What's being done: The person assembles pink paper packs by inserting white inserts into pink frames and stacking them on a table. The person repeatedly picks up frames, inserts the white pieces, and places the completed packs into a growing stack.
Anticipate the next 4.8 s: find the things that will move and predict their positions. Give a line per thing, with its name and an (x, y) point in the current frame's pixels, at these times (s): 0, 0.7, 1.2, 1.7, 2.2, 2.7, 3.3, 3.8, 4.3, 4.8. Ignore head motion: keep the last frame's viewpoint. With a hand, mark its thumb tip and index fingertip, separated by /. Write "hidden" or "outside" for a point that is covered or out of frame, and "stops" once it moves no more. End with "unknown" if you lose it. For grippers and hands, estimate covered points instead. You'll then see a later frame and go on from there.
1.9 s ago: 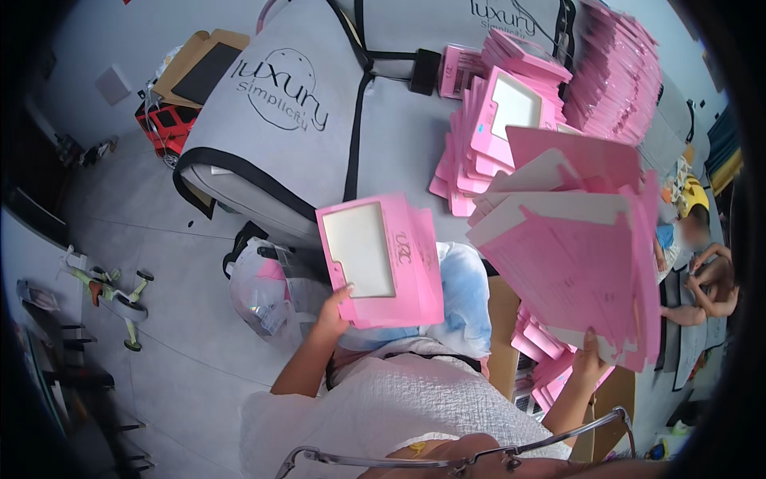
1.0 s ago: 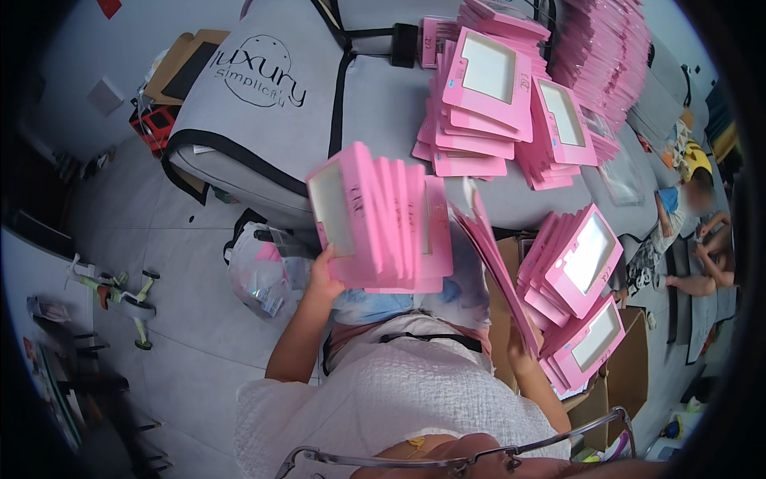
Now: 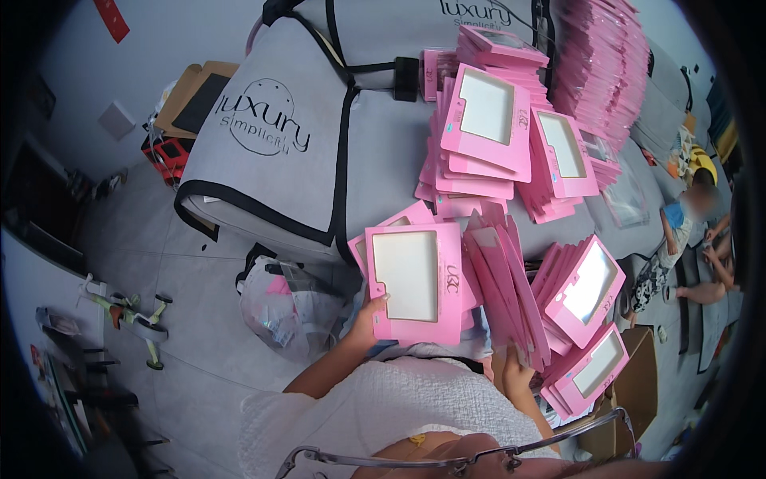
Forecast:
short stack of pink window boxes: (413, 278) (355, 159) (380, 98) (388, 105) (388, 105) (388, 105) (382, 97) (371, 104) (368, 105) (374, 107)
bundle of flat pink cartons: (505, 283) (516, 282) (498, 301) (451, 289) (417, 294) (410, 285) stops
left hand: (384, 296)/(395, 288) (302, 192)/(319, 179) (342, 101)/(346, 104) (346, 169)/(354, 174) (376, 283)/(372, 271) (364, 180)/(345, 167) (384, 134)/(356, 119) (352, 143)/(357, 138) (355, 134)/(341, 134) (366, 121)/(354, 125)
right hand: (513, 343)/(511, 337) (516, 346)/(520, 336) (499, 352)/(503, 339) (473, 345)/(470, 320) (414, 368)/(396, 332) (397, 195)/(395, 165) (399, 116)/(396, 97) (347, 127)/(359, 97) (396, 117)/(407, 103) (401, 98)/(419, 100)

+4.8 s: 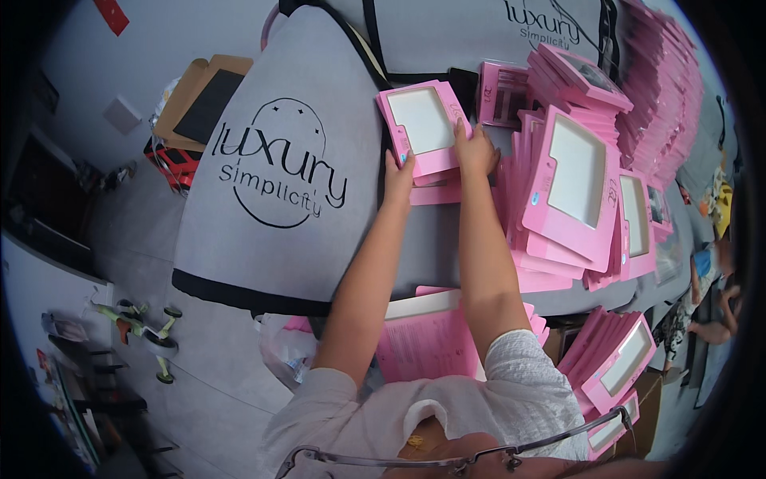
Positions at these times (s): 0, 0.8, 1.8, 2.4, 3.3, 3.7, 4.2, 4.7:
tall stack of pink window boxes: (560, 198) (560, 198) (560, 198) (543, 218) (515, 201) (495, 201) (500, 176) (502, 161)
left hand: (413, 151)/(394, 149) (378, 148)/(385, 141) (524, 170)/(514, 173) (513, 198)/(513, 202) (482, 177)/(510, 185) (474, 180)/(500, 186) (461, 132)/(488, 131) (509, 214)/(504, 195)
right hand: (457, 123)/(475, 126) (477, 144)/(463, 149) (604, 202)/(591, 201) (606, 230)/(573, 227) (550, 203)/(535, 195) (540, 192)/(527, 186) (545, 163)/(533, 162) (541, 159)/(531, 159)

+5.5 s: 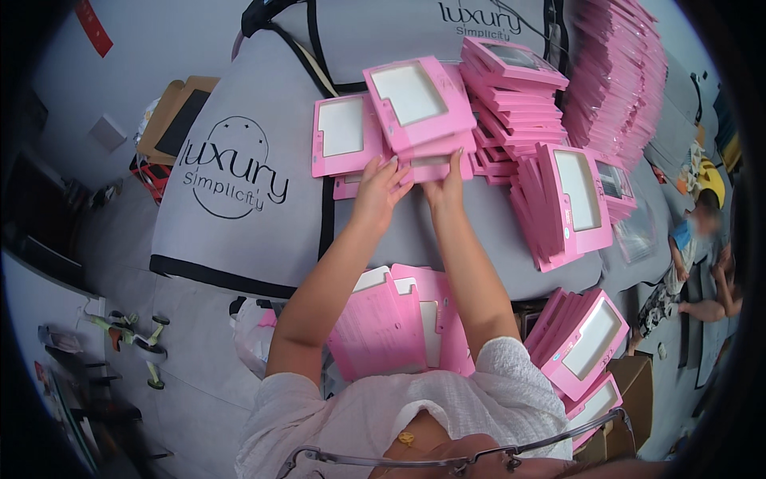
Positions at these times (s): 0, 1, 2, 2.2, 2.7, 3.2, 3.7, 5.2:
bundle of flat pink cartons: (402, 320) (402, 320) (399, 330) (398, 330) (408, 334) (402, 336) (393, 338) (400, 330)
left hand: (393, 160)/(385, 154) (408, 140)/(376, 85) (323, 336)/(311, 322) (336, 338)/(334, 322) (339, 323)/(350, 317) (331, 342)/(336, 331) (327, 324)/(347, 314) (335, 311)/(303, 290)
right hand: (458, 150)/(441, 142) (469, 295)/(465, 285) (430, 347)/(423, 333) (408, 340)/(419, 313) (430, 335)/(442, 309) (402, 380)/(402, 350) (405, 359)/(419, 318) (415, 358)/(412, 344)

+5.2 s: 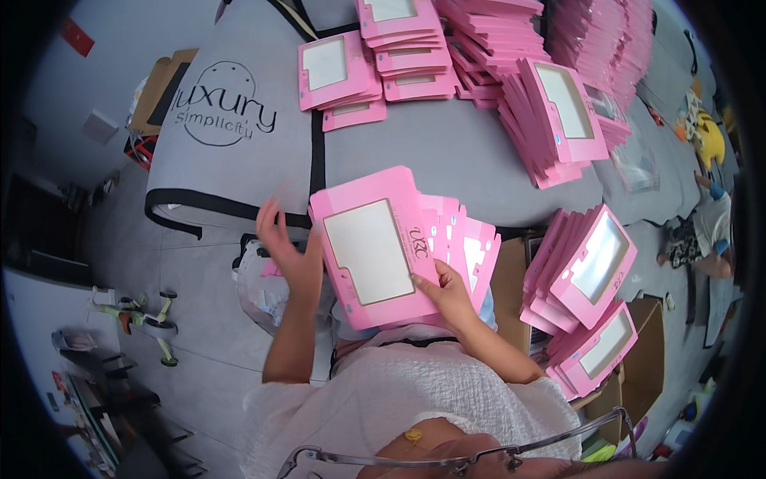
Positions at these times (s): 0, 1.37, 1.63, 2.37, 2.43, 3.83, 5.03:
bundle of flat pink cartons: (397, 249) (393, 268) (395, 256) (395, 244) (396, 245) (389, 224) (389, 224)
pink window box: hidden hidden hidden hidden hidden (419, 274) (421, 301)
left hand: (326, 224)/(292, 203) (342, 282)/(344, 268) (354, 269)/(355, 257) (362, 257)/(363, 245) (368, 254)/(368, 243) (373, 254)/(365, 229) (380, 271)/(375, 280)
right hand: (415, 277)/(411, 263) (485, 265)/(507, 252) (472, 248)/(470, 234) (471, 228)/(466, 219) (473, 226)/(468, 216) (463, 240)/(465, 217) (469, 260)/(461, 261)

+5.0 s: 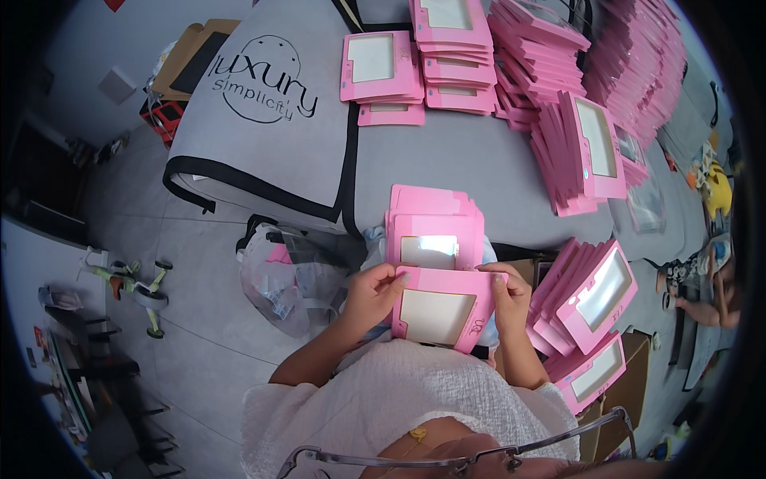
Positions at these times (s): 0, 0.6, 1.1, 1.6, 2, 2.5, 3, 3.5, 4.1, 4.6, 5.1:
pink window box: (440, 309) (434, 305) (445, 310) (448, 318) (449, 310) (445, 320) (455, 319) (453, 322) (456, 315) (405, 167) (378, 52)
left hand: (405, 275)/(397, 283) (417, 287)/(415, 258) (425, 305)/(432, 276) (420, 306)/(416, 296) (421, 296)/(419, 280) (427, 311)/(427, 288) (423, 303)/(423, 289) (424, 309)/(426, 293) (422, 312)/(418, 275) (362, 173)/(360, 152) (379, 179)/(367, 150)
right hand: (492, 276)/(482, 276) (461, 264)/(453, 257) (444, 276)/(440, 265) (482, 318)/(489, 300) (447, 297)/(444, 275) (439, 298)/(445, 292) (505, 306)/(504, 303) (501, 291)/(500, 292) (511, 282)/(503, 266) (499, 249)/(487, 232) (485, 275)/(488, 258)

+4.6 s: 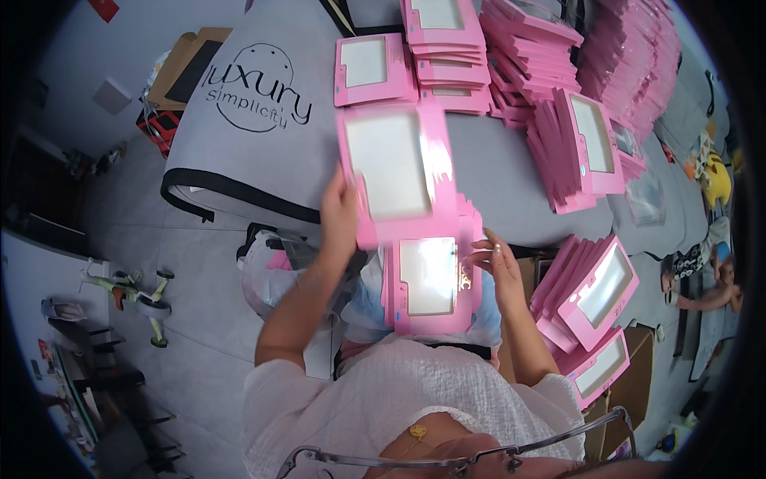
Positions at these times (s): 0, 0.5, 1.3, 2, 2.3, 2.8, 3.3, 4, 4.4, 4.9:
pink window box: (397, 171) (364, 57) stops
pink window box: (432, 278) (432, 278) (435, 277) (441, 291) (440, 297) (443, 304) (439, 309) stops
left hand: (355, 180)/(351, 159) (372, 185)/(359, 156) (399, 266)/(389, 241) (403, 282)/(397, 255) (404, 271)/(398, 272) (418, 295)/(415, 269) (414, 304)/(411, 278) (436, 310)/(429, 297) (421, 293)/(413, 272) (415, 301)/(411, 281)
right hand: (496, 248)/(483, 232) (484, 275)/(486, 257) (475, 265)/(479, 238) (480, 264)/(483, 244) (484, 252)/(481, 258) (438, 263)/(428, 245) (469, 304)/(471, 268) (467, 311)/(463, 293) (443, 292)/(439, 276) (433, 296)/(434, 284)

